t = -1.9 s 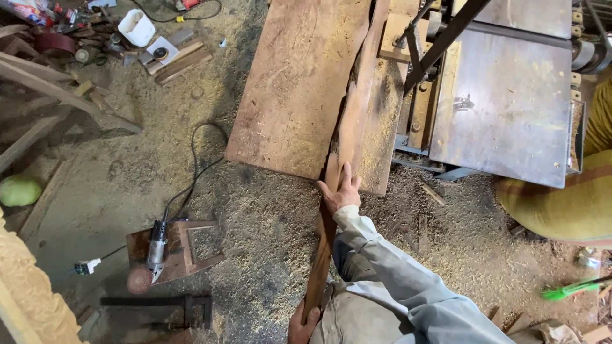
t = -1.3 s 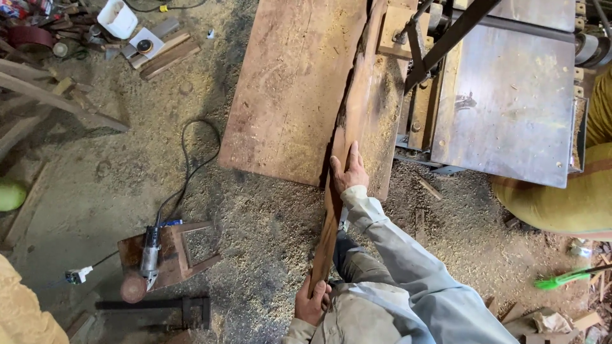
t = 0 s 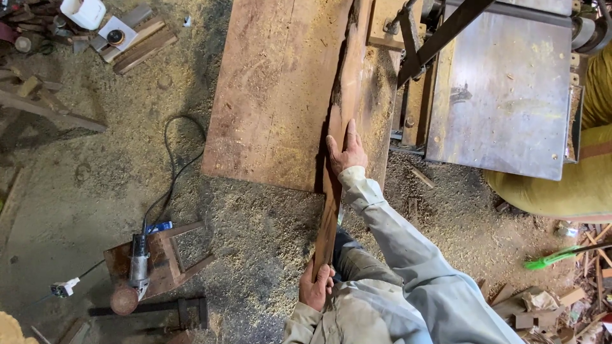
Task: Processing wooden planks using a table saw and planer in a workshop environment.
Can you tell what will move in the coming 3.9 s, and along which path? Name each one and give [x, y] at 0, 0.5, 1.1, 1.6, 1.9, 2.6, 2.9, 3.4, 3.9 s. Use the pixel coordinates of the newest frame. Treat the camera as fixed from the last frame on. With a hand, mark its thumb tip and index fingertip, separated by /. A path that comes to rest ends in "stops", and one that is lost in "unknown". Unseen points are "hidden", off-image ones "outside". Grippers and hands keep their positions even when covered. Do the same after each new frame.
long wooden plank: [344, 112] [345, 105] [346, 96] [347, 90] [348, 84] [349, 72] [349, 67] [351, 51] [353, 39]
left hand: [325, 265]/[329, 260] [327, 259]/[328, 252] [328, 251]/[330, 252] [329, 244]/[331, 245] [330, 238]/[332, 241] [331, 224]/[333, 229] [331, 220]/[324, 218] [334, 206]/[319, 189] [337, 192]/[321, 175]
right hand: [329, 135]/[353, 118] [330, 129]/[353, 112] [324, 123]/[355, 104] [327, 117]/[356, 96] [328, 111]/[357, 90] [330, 98]/[358, 77] [330, 92]/[358, 72] [331, 82]/[359, 62] [333, 69]/[360, 49]

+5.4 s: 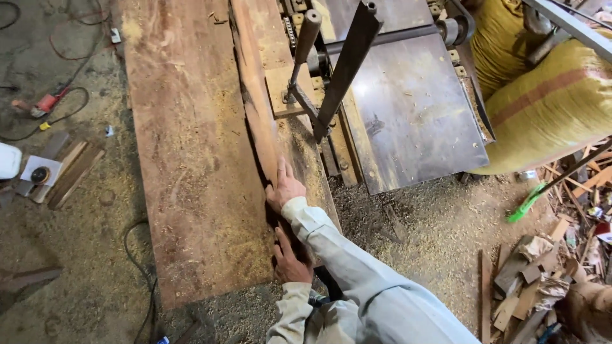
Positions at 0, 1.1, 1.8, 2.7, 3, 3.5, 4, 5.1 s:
long wooden plank: [259, 107] [255, 89] [255, 78] [252, 63] [248, 53] [251, 49] [249, 51] [245, 31]
left hand: [310, 243]/[278, 229] [278, 237]/[271, 212] [274, 224]/[268, 198] [271, 207]/[265, 180] [271, 202]/[263, 170] [277, 184]/[260, 158] [280, 178]/[261, 148] [273, 150]/[251, 120]
right hand: [268, 186]/[281, 155] [264, 168]/[275, 137] [261, 155]/[272, 122] [257, 136]/[269, 107] [253, 135]/[267, 104] [270, 160]/[275, 149] [269, 146]/[274, 137] [269, 132]/[273, 128]

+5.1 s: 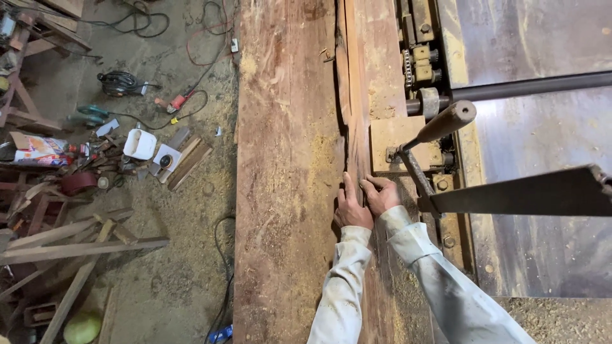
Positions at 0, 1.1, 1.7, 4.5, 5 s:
long wooden plank: [357, 81] [354, 60] [355, 91] stops
rough-edged wooden offcut strip: [342, 72] [339, 60] hidden hidden hidden
left hand: [363, 206]/[345, 171] [373, 209]/[333, 186] outside/[273, 343] unknown
right hand: [361, 181]/[366, 175] [362, 168]/[369, 181] [317, 282]/[330, 261] outside outside

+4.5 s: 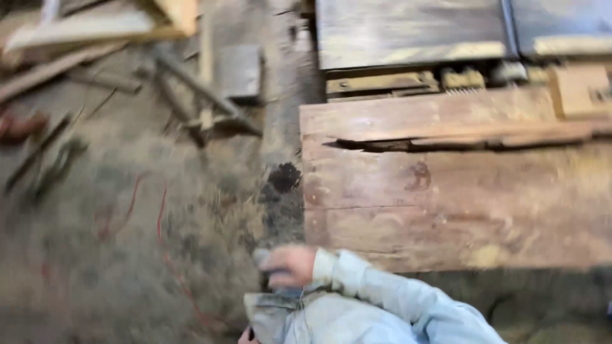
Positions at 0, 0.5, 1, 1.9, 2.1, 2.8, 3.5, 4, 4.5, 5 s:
long wooden plank: [507, 134] [507, 134] [489, 137] [458, 140] [451, 138] [428, 137] [409, 137] [387, 138] [343, 137] [328, 133]
rough-edged wooden offcut strip: hidden hidden [511, 136] [474, 141] [468, 139] [452, 136] [439, 137] [410, 140] [360, 145] [354, 190]
right hand: [272, 283]/[261, 269] [350, 172]/[361, 169] [399, 132]/[430, 145] [391, 132]/[415, 151] [387, 133]/[409, 152] [366, 132]/[390, 151] [355, 133]/[377, 153] [325, 136]/[347, 155] [285, 136]/[298, 158] [275, 181]/[273, 180]

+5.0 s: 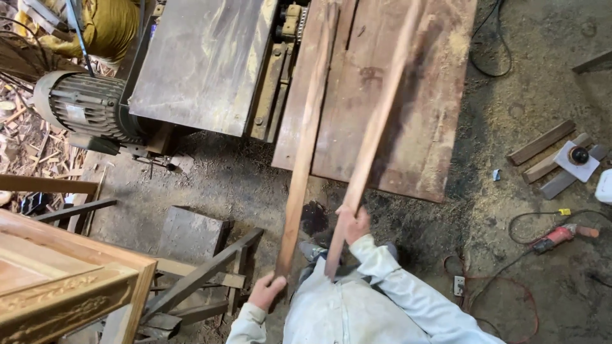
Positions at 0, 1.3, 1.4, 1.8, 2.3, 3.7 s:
long wooden plank: [305, 148] outside outside outside outside outside
rough-edged wooden offcut strip: [376, 134] outside outside outside outside outside
left hand: [285, 278]/[277, 271] [416, 113]/[401, 118] [423, 97]/[415, 105] [442, 34]/[433, 28] outside outside
right hand: [344, 209]/[341, 212] [592, 141]/[584, 152] [595, 139]/[587, 152] outside/[608, 74] outside outside

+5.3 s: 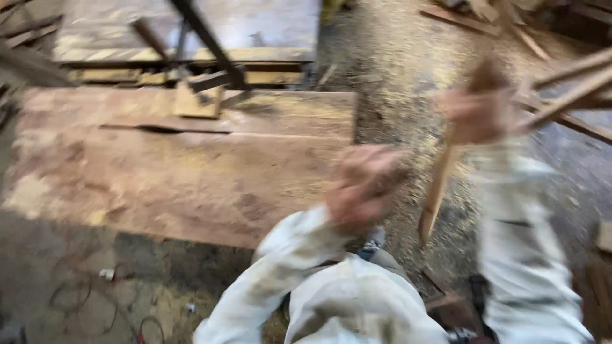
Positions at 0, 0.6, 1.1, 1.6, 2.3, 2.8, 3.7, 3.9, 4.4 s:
long wooden plank: [442, 177] [320, 207] [265, 213] [232, 213] [188, 207] [191, 212] [193, 226] [178, 232] [195, 225]
left hand: [389, 194]/[380, 179] [270, 274]/[260, 252] [259, 302]/[273, 310] [252, 331]/[247, 327] [207, 306]/[194, 301] [198, 316]/[185, 308] [202, 330]/[188, 323] [188, 331]/[180, 327] [199, 326]/[190, 315]
right hand: [436, 94]/[451, 104] [276, 252]/[269, 248] [261, 223]/[266, 218] [221, 220]/[230, 221] [193, 193]/[203, 200] [193, 201]/[201, 209] [194, 211]/[209, 220] [176, 212]/[193, 220] [206, 206]/[217, 214]

